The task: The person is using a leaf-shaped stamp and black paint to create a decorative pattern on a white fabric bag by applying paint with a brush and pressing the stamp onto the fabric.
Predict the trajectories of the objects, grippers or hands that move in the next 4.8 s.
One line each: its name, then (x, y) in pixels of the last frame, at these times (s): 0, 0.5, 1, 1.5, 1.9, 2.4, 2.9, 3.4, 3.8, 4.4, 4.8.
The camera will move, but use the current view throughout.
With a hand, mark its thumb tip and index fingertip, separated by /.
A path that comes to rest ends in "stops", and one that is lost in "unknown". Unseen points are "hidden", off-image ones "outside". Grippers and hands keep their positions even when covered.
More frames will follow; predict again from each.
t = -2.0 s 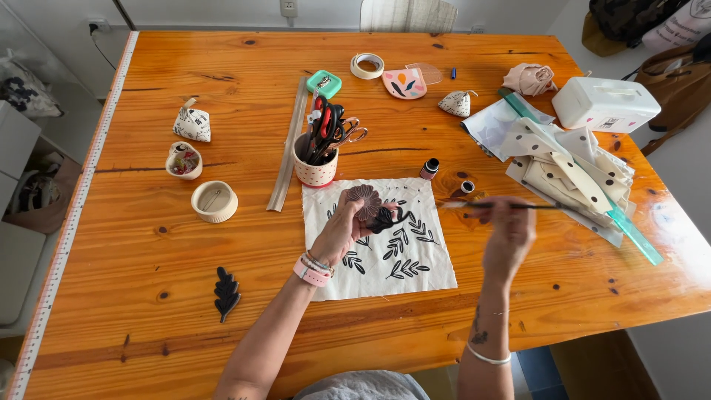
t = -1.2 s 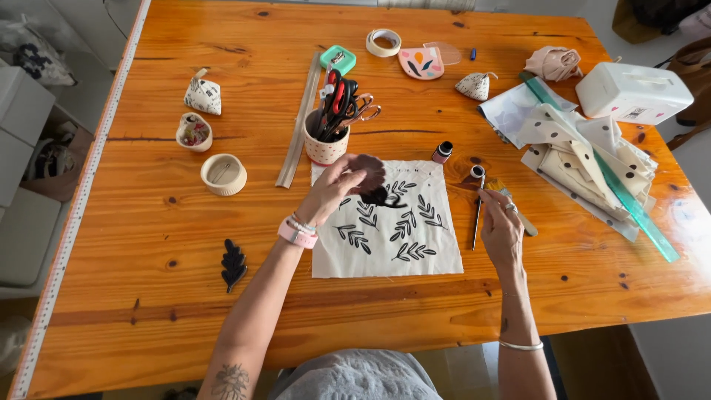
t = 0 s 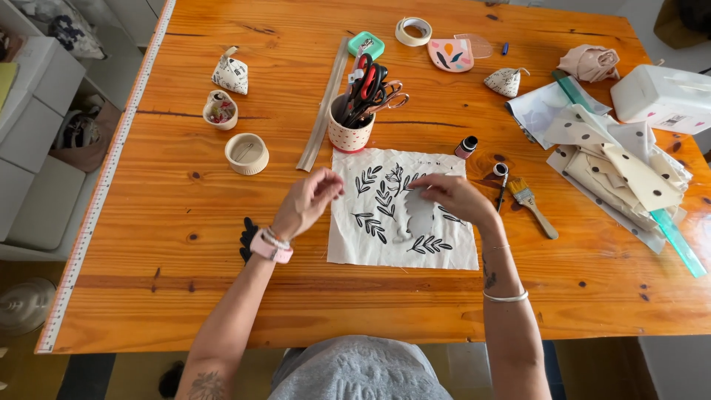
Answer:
flower-shaped rubber stamp: (418, 213) (398, 223) (411, 224) (431, 216) (411, 251) (405, 242) (411, 230) (407, 240) (406, 245) (412, 247) (411, 248)
left hand: (340, 190)/(343, 187) (377, 242)/(377, 241) (376, 243)/(376, 240) (368, 231)/(369, 228) (371, 227)/(372, 224) (368, 232)/(369, 229) (376, 235)/(375, 231) (373, 237)/(371, 233) (378, 242)/(378, 237) (403, 275)/(408, 245) (404, 281)/(409, 242)
right hand: (419, 191)/(411, 182) (392, 207)/(389, 199) (401, 204)/(398, 196) (446, 213)/(447, 207) (414, 267)/(429, 253) (415, 252)/(420, 236) (420, 242)/(427, 227) (417, 249)/(424, 235) (415, 253)/(420, 240) stops

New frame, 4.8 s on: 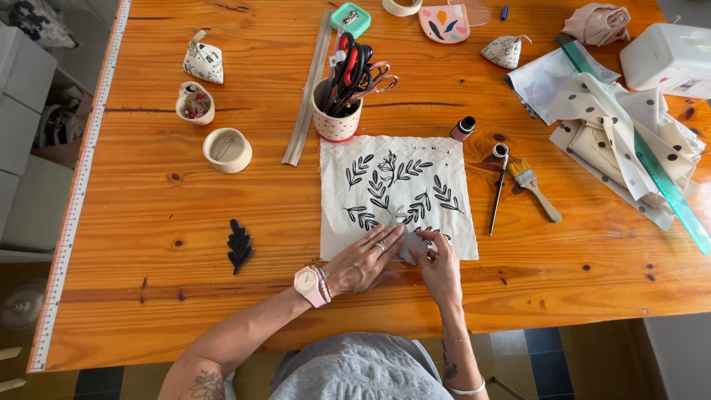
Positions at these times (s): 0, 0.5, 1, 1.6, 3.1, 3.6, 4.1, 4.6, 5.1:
flower-shaped rubber stamp: (409, 243) (408, 246) (400, 242) (401, 242) (401, 243) (400, 245) (399, 242) (398, 237) (407, 229)
left hand: (402, 280)/(407, 239) (397, 262)/(405, 239) (400, 235)/(408, 213) (392, 243)/(413, 215) (398, 237)/(413, 213) (396, 263)/(405, 230) (403, 279)/(401, 234) (380, 273)/(383, 257) (388, 279)/(389, 257)
right hand: (413, 249)/(419, 233) (407, 252)/(407, 234) (410, 251)/(403, 232) (409, 253)/(404, 234) (410, 252)/(404, 233) (410, 251)/(405, 233) (410, 249)/(404, 231) (395, 258)/(404, 232) (411, 245)/(411, 224)

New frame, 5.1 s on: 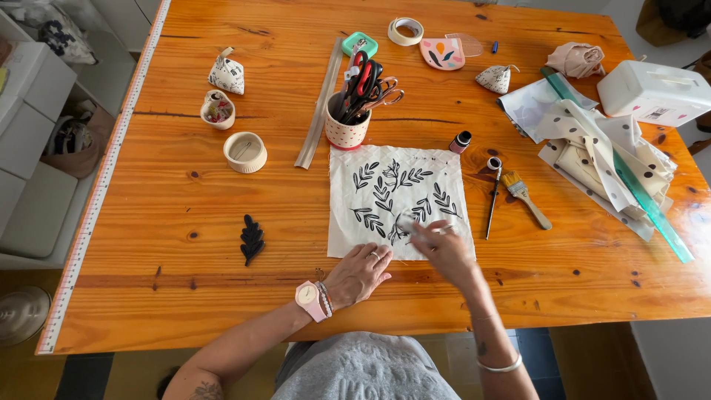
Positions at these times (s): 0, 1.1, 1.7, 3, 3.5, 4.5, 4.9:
flower-shaped rubber stamp: (409, 227) (433, 199) (472, 216) (413, 188) (465, 157) (410, 251) (334, 195)
left hand: (390, 275)/(391, 254) (349, 249)/(351, 245) (347, 243)/(350, 240) (391, 241)/(408, 230) (373, 248)/(378, 237) (403, 273)/(395, 225) (334, 211)/(321, 171)
right hand: (413, 241)/(412, 223) (442, 218)/(437, 194) (478, 234)/(473, 207) (436, 183)/(404, 185) (470, 170)/(462, 142) (397, 268)/(410, 237) (399, 268)/(400, 241)

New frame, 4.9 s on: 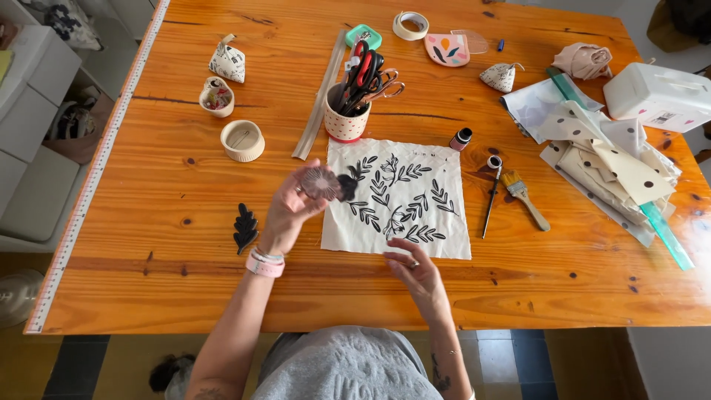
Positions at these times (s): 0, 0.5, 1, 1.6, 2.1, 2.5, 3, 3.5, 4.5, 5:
flower-shaped rubber stamp: (330, 186) (351, 161) (355, 150) (320, 150) (325, 155) (329, 160) (343, 171) (337, 180) (395, 194) (410, 205)
thin black paintbrush: (490, 203) (490, 203) (490, 203) (490, 203) (493, 196) (494, 195) (492, 191) (543, 191) (448, 209) (452, 206)
left hand: (328, 202)/(318, 161) (340, 156)/(345, 138) (341, 139)/(349, 136) (302, 136)/(317, 123) (307, 140)/(321, 128) (312, 145)/(329, 133) (328, 155)/(343, 140) (318, 167)/(334, 156) (385, 179)/(393, 171) (400, 189)/(411, 182)
right hand: (393, 263)/(396, 235) (475, 241)/(477, 233) (482, 240)/(485, 232) (491, 226)/(495, 221) (489, 216)/(494, 213) (488, 215)/(494, 209) (491, 203)/(497, 201) (545, 204)/(544, 186) (419, 214)/(433, 202) (427, 206)/(437, 193)

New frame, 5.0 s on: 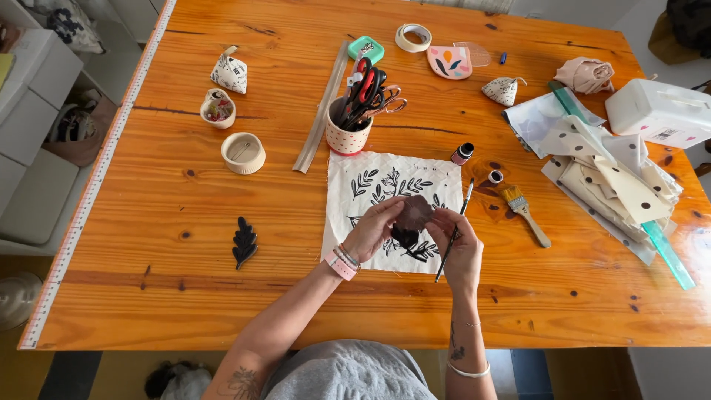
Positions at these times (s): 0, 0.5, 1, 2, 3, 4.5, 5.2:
flower-shaped rubber stamp: (411, 222) (428, 220) (413, 205) (414, 207) (408, 206) (414, 187) (404, 173)
thin black paintbrush: (454, 231) (468, 234) (414, 225) (435, 202) (425, 203) (520, 130) (519, 125)
left hand: (401, 205)/(412, 198) (382, 214)/(399, 215) (392, 211)/(389, 193) (405, 226)/(408, 210) (401, 225)/(406, 199) (398, 178)/(402, 184) (387, 165)/(397, 160)
right hand: (428, 224)/(439, 211) (445, 220)/(456, 211) (415, 221)/(403, 218) (421, 219)/(416, 202) (421, 218)/(420, 212) (498, 129)/(499, 140) (495, 126)/(494, 135)

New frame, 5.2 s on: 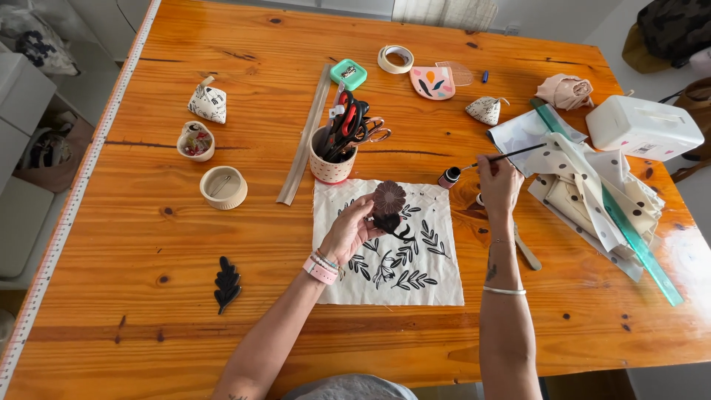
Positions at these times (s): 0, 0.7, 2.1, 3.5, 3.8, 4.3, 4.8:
flower-shaped rubber stamp: (389, 209) (393, 207) (405, 216) stops
thin black paintbrush: (502, 156) (513, 191) (470, 265) (485, 265) (471, 265) (494, 263) (496, 250)
left hand: (371, 201)/(381, 194) (376, 205)/(391, 185) (382, 207)/(404, 196) stops
right hand: (479, 156)/(479, 164) (494, 180)/(492, 179) (426, 239)/(428, 239) (433, 234)/(434, 233) (426, 240)/(425, 241) (443, 233)/(442, 235) (460, 228)/(457, 230)

